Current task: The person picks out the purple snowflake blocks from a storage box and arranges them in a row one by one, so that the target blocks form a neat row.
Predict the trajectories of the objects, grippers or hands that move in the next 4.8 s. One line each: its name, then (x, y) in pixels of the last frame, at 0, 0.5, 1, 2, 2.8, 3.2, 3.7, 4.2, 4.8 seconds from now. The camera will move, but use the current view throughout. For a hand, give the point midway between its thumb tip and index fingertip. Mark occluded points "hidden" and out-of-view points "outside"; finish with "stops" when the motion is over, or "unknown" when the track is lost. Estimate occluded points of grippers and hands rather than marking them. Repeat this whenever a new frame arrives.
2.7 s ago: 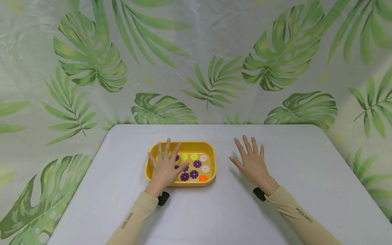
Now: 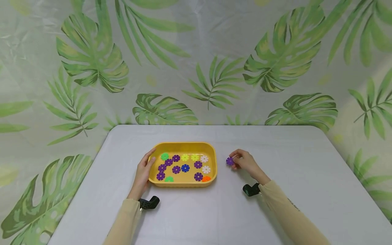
purple snowflake block: (198, 177) (198, 177) (198, 177) (198, 165) (241, 162) stops
right hand: (234, 157) (225, 152) (194, 167) (201, 161) (245, 158) (237, 153) (197, 156) (196, 164) (196, 169)

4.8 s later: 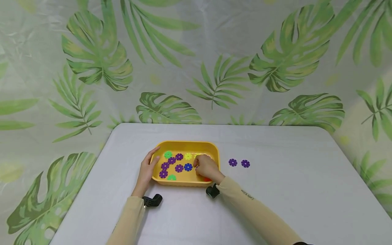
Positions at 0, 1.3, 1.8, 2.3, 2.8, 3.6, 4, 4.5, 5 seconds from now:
purple snowflake block: hidden (233, 157) (256, 165) stops
purple snowflake block: (179, 168) (179, 168) (179, 168) (179, 168) (179, 168) (186, 164) (232, 155) (267, 165) (267, 166)
right hand: (199, 169) (235, 154) (257, 159) (204, 156) (180, 165) (188, 161) (233, 152) (269, 162) (257, 153)

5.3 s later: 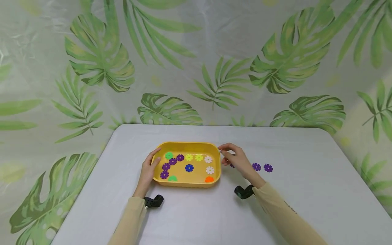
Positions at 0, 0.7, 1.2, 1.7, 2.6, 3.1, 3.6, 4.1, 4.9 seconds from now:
purple snowflake block: (164, 175) (164, 175) (163, 176) (164, 176) (184, 158) (229, 154) (278, 166) (278, 168) (279, 170)
right hand: (223, 150) (165, 171) (165, 173) (167, 175) (187, 155) (232, 150) (279, 161) (264, 155) (182, 153)

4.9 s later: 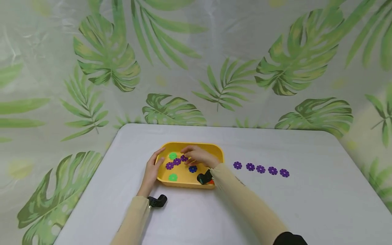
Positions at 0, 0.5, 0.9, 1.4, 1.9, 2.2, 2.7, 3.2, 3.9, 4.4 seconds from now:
purple snowflake block: (184, 158) (185, 161) (187, 160) (233, 154) (285, 166) (295, 173) stops
right hand: (186, 153) (185, 158) (190, 157) (235, 150) (287, 162) (297, 169) (265, 154) (196, 149) (179, 159) (176, 163)

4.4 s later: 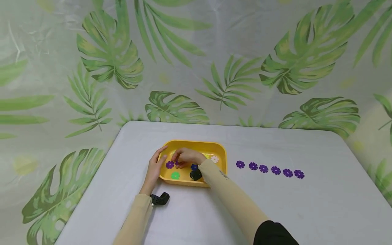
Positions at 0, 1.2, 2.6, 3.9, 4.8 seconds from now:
purple snowflake block: (178, 163) (269, 157) (315, 177) stops
purple snowflake block: (170, 165) (170, 165) (170, 165) (170, 165) (215, 152)
right hand: (178, 161) (269, 154) (228, 149) (171, 161) (217, 149)

